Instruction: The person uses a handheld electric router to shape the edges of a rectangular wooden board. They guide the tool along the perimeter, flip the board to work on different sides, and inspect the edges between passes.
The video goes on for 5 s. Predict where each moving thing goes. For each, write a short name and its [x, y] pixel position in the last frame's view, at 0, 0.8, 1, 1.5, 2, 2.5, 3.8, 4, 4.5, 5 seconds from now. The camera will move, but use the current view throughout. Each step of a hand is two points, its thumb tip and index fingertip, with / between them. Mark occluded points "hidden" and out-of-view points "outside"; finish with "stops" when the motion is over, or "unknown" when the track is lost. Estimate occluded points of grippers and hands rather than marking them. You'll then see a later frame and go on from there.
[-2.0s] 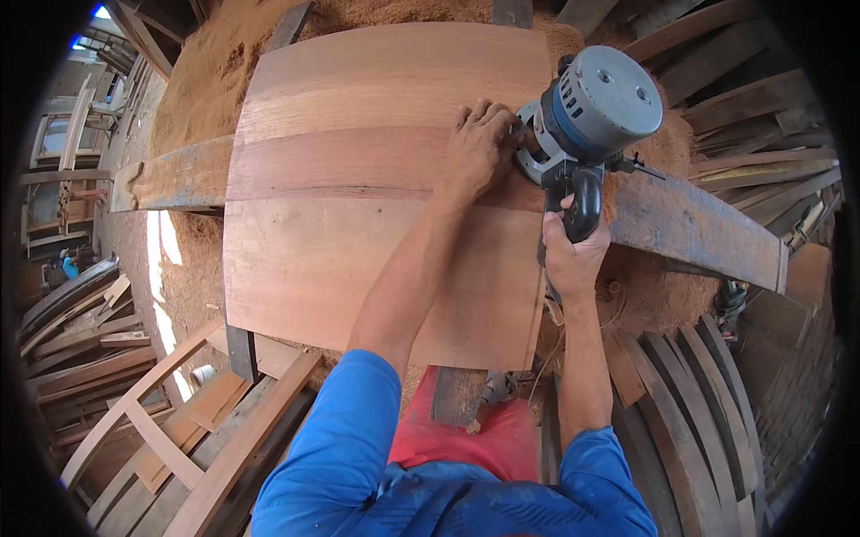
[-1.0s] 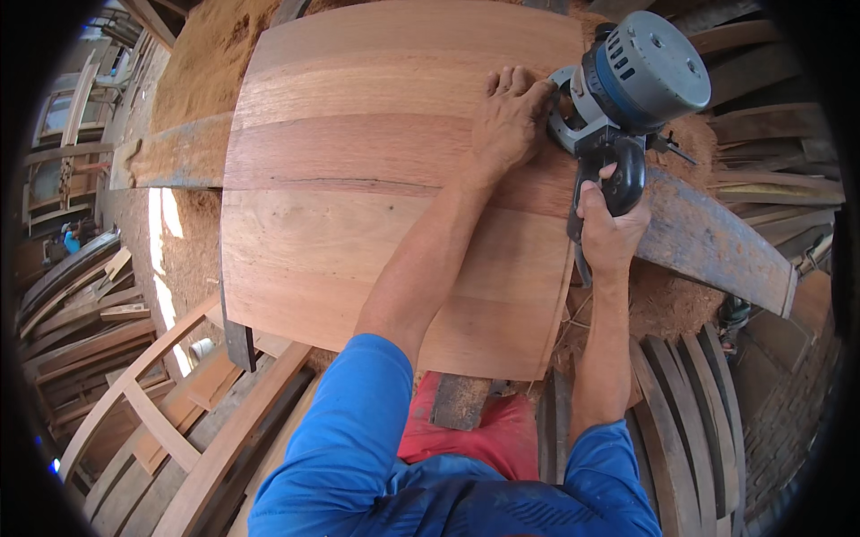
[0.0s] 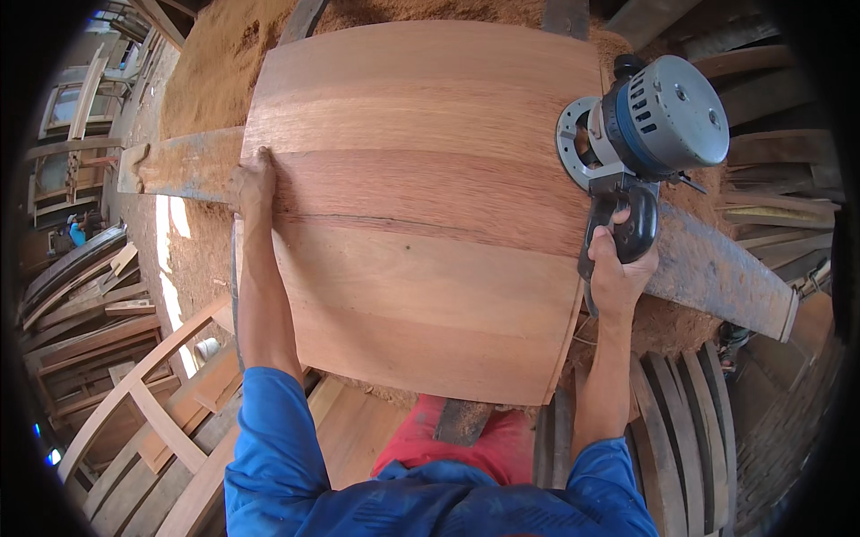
grey and blue electric router: [648, 130] [649, 145] [653, 147] [655, 136] [652, 128] [650, 119] [650, 120] [650, 118] [650, 107] [646, 98]
left hand: [265, 148]/[237, 170] [530, 101]/[495, 64] [577, 144]/[573, 115] [572, 145]/[579, 106] [573, 151]/[581, 115] [572, 147]/[576, 106] [576, 151]/[579, 108] [578, 154]/[581, 106] [575, 163]/[572, 98] [575, 165]/[578, 104]
right hand: [599, 230]/[614, 218] [589, 242]/[607, 229] [591, 243]/[608, 230] [594, 231]/[610, 220] [597, 224]/[611, 212] [597, 215]/[611, 205] [598, 216]/[613, 205] [599, 212]/[612, 202] [602, 201]/[613, 191] [602, 190]/[613, 182]

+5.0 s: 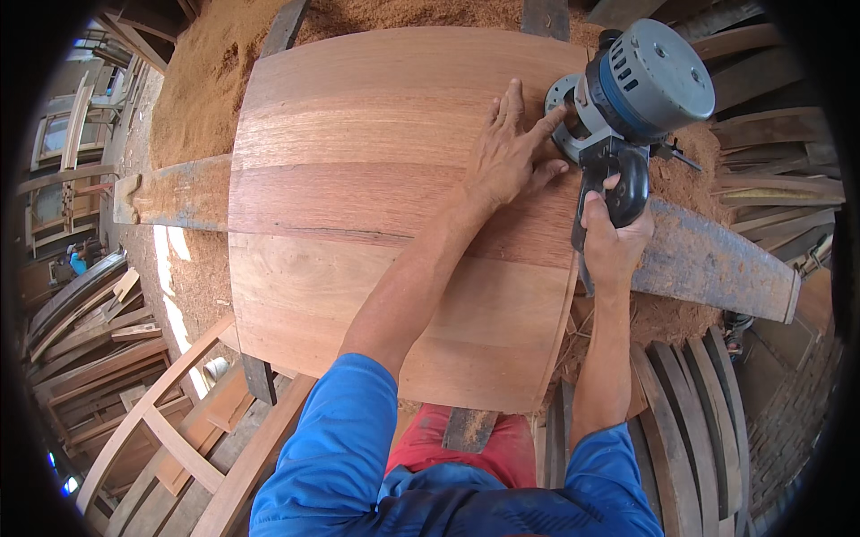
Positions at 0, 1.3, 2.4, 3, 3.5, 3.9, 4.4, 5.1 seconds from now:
grey and blue electric router: [633, 97] [633, 207] [627, 74] [623, 58] [636, 152] [636, 183] [623, 59] [617, 37]
right hand: [592, 195]/[602, 187] [573, 303]/[588, 292] [596, 168]/[605, 159] [597, 146]/[606, 137] [584, 256]/[600, 243] [580, 283]/[596, 270] [597, 152]/[605, 143] [594, 116]/[603, 108]

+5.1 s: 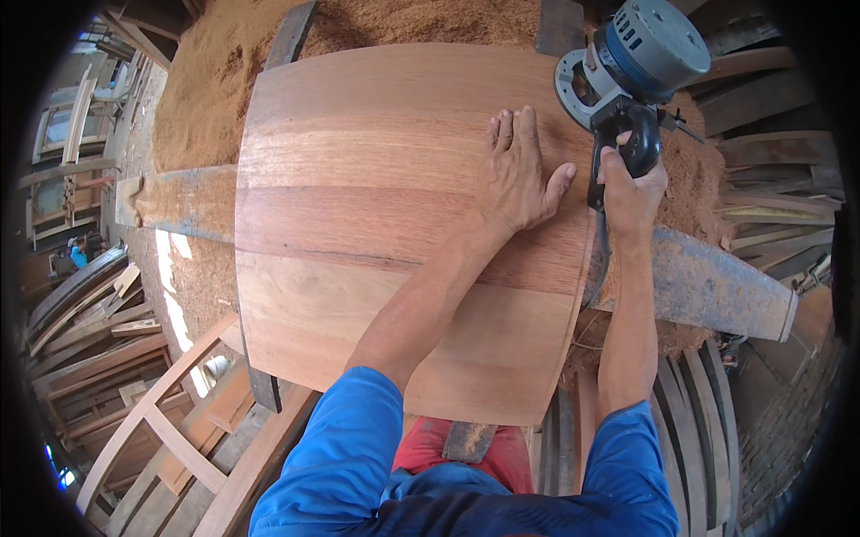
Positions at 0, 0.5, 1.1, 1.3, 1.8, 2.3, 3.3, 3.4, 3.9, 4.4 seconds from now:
grey and blue electric router: [636, 67] [640, 87] [649, 183] [647, 137] [638, 67] [636, 62] [643, 132] [645, 174] [645, 124] [635, 63]
left hand: [569, 166]/[522, 110] [564, 158]/[520, 107] [545, 116]/[511, 76] [501, 62]/[477, 36] [499, 63]/[485, 47] [504, 60]/[488, 46] [500, 57]/[488, 45] [500, 55]/[488, 45] [499, 56]/[488, 48] [487, 62]/[495, 47]
right hand: [606, 148]/[616, 140] [605, 177]/[615, 169] [591, 281]/[607, 270] [598, 238]/[614, 226] [609, 157]/[618, 146] [609, 143]/[617, 135] [600, 233]/[614, 220] [593, 270]/[608, 257] [606, 222]/[620, 208] [612, 146]/[620, 137]

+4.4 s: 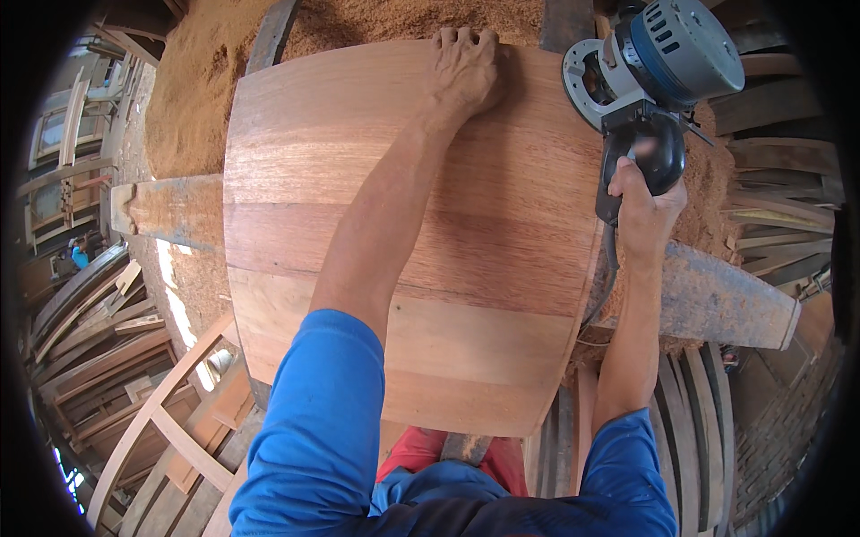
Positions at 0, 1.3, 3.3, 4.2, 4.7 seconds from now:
grey and blue electric router: [654, 68] [679, 143] [682, 171] [683, 112] [681, 103]
left hand: [486, 57]/[495, 40] [524, 85]/[512, 77] [589, 159]/[586, 147] [594, 104]/[595, 100] [596, 98]/[593, 90]
right hand: [623, 161]/[633, 151] [621, 240]/[641, 225] [609, 271]/[628, 261] [627, 204]/[641, 192] [629, 195]/[642, 184]

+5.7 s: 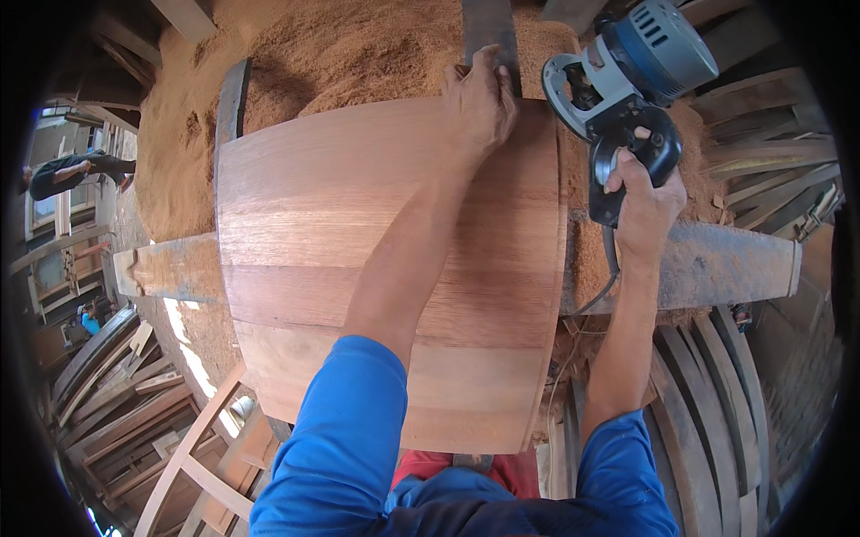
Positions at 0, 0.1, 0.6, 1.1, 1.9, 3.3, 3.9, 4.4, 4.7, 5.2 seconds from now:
grey and blue electric router: [634, 75] [670, 100] [743, 399] [623, 466] [575, 435] [534, 387] [522, 401] stops
rectangular reddish wooden board: [392, 274] [392, 274] [392, 274] [392, 274] [392, 274] [392, 274] [392, 274] [380, 299] [377, 283] [297, 347]
left hand: [505, 75]/[500, 57] [509, 78]/[504, 60] [539, 113]/[517, 75] [526, 285]/[504, 228] [514, 282]/[501, 230] [509, 283]/[498, 229] [523, 280]/[527, 239] [457, 453]/[467, 432] [381, 416]/[388, 406] [226, 458]/[233, 421]
right hand: [628, 158]/[634, 138] [665, 185]/[671, 161] [704, 442]/[715, 418] [594, 453]/[596, 447] [560, 420]/[556, 423] [498, 390]/[493, 391] [507, 396]/[507, 393] [539, 403]/[533, 389] [532, 396]/[525, 389] outside/[442, 530]

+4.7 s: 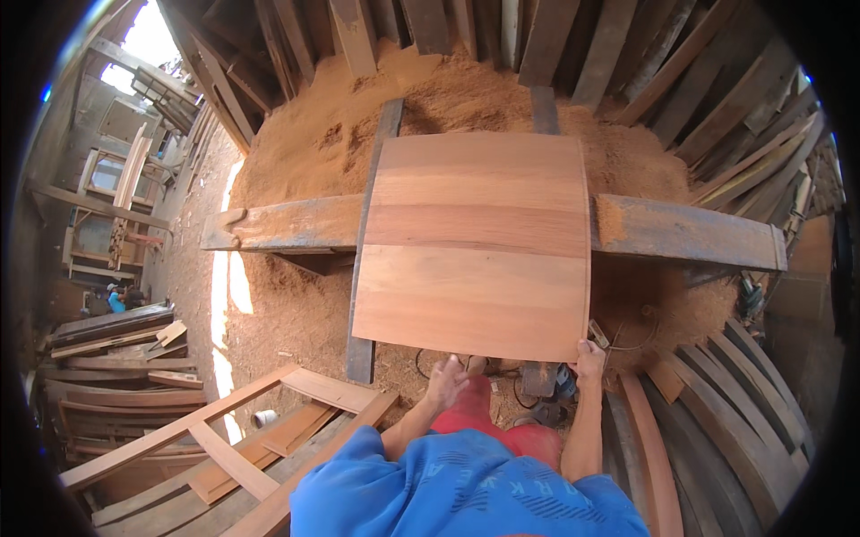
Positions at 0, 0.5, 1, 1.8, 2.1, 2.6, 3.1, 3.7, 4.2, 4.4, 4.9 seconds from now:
rectangular reddish wooden board: [474, 239] [442, 233] [433, 200] [430, 173] [431, 175] [441, 183] [438, 200] [424, 187] [427, 176] [434, 180] [428, 190]
dark narrow support plank: [539, 377] [539, 377] [539, 377] [539, 377] [539, 377] [539, 377] [539, 377] [539, 377] [553, 244] [556, 257] [560, 255]
left hand: [455, 360]/[457, 361] [350, 295]/[367, 273] [337, 212]/[356, 190] [309, 165]/[347, 149] [303, 165]/[345, 148] [296, 173]/[335, 154] [272, 192]/[308, 161] [270, 160]/[313, 137] [279, 146]/[325, 129] [283, 153]/[329, 132] [286, 190]/[323, 165]
right hand: [579, 340]/[573, 341] [548, 346]/[540, 351] [596, 300]/[571, 297] [579, 327]/[568, 330] [575, 329]/[564, 330] [585, 275]/[611, 240] [580, 213]/[582, 194] [583, 219]/[582, 207] [533, 354]/[548, 344] [527, 354]/[548, 345] [538, 341]/[542, 334]

